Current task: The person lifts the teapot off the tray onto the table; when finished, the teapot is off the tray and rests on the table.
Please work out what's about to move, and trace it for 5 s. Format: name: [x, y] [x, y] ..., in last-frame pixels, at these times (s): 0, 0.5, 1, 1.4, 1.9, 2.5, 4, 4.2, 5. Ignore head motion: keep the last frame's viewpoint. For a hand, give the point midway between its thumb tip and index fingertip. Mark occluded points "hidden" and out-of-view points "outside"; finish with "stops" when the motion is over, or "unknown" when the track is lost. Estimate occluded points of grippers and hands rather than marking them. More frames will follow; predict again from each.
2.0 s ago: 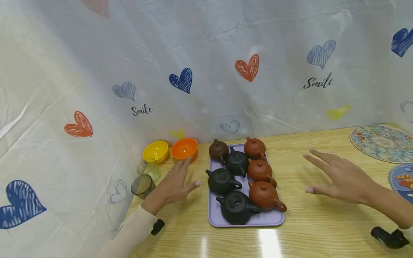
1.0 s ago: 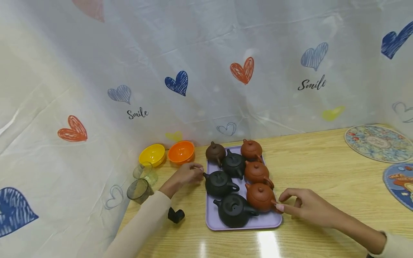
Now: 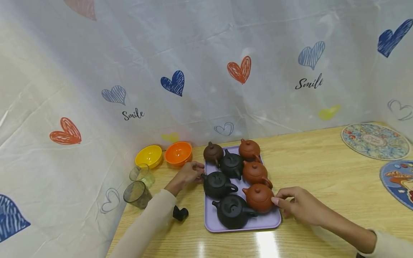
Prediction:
red-brown clay teapot: [259, 197] [268, 193] [275, 172] [277, 154] [276, 143] [270, 141] stops
right hand: [272, 205] [283, 197] [290, 173] [291, 156] [287, 141] [279, 139] [284, 131] [287, 133] [269, 181]

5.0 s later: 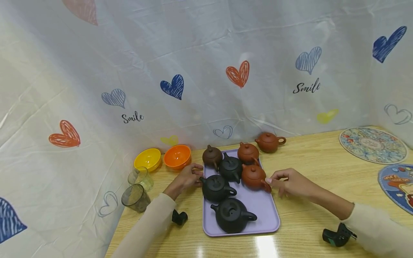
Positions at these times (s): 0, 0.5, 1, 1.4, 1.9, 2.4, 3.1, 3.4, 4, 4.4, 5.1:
red-brown clay teapot: [254, 176] [254, 176] [254, 177] [256, 179] [258, 185] [263, 178] [275, 165] [278, 161] stops
right hand: [267, 184] [262, 188] [262, 187] [266, 187] [271, 189] [276, 182] [288, 165] [291, 160] [291, 158] [289, 159] [287, 158]

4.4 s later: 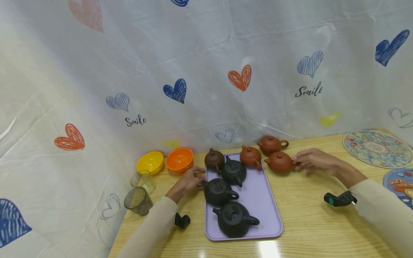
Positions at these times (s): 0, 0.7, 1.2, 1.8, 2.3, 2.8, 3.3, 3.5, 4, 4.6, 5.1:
wide black clay teapot: [234, 219] [234, 219] [234, 219] [234, 219] [234, 219] [234, 219] [233, 219] [234, 219] [234, 219] [237, 219] [241, 212]
right hand: [292, 162] [290, 161] [294, 153] [292, 167] [266, 201] [252, 214] [247, 221] [248, 222] [249, 223] [253, 221] [260, 215]

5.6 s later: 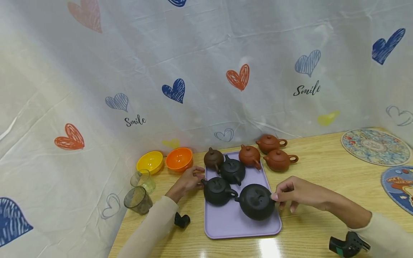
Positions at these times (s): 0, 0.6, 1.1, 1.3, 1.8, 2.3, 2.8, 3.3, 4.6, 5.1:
wide black clay teapot: [257, 201] [278, 190] [290, 186] stops
right hand: [276, 202] [297, 191] [308, 184] [307, 184] [305, 182] [303, 180] [307, 168] [276, 184] [230, 195] [228, 199]

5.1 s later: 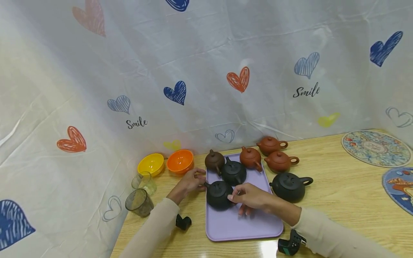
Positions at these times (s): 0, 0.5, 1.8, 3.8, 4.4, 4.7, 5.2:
round black clay teapot: [219, 195] [220, 198] [245, 203] hidden [303, 221] stops
right hand: [229, 200] [231, 201] [265, 204] unknown

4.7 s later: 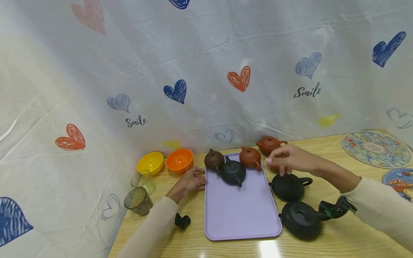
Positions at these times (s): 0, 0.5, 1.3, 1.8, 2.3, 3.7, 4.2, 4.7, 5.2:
dark charcoal clay teapot: [233, 172] [233, 172] [232, 172] [232, 173] [235, 175] [276, 167] [300, 147] [306, 146] [303, 149]
right hand: [267, 166] [240, 168] [236, 181] [239, 182] [243, 177] [291, 160] [314, 140] [320, 138] [315, 141]

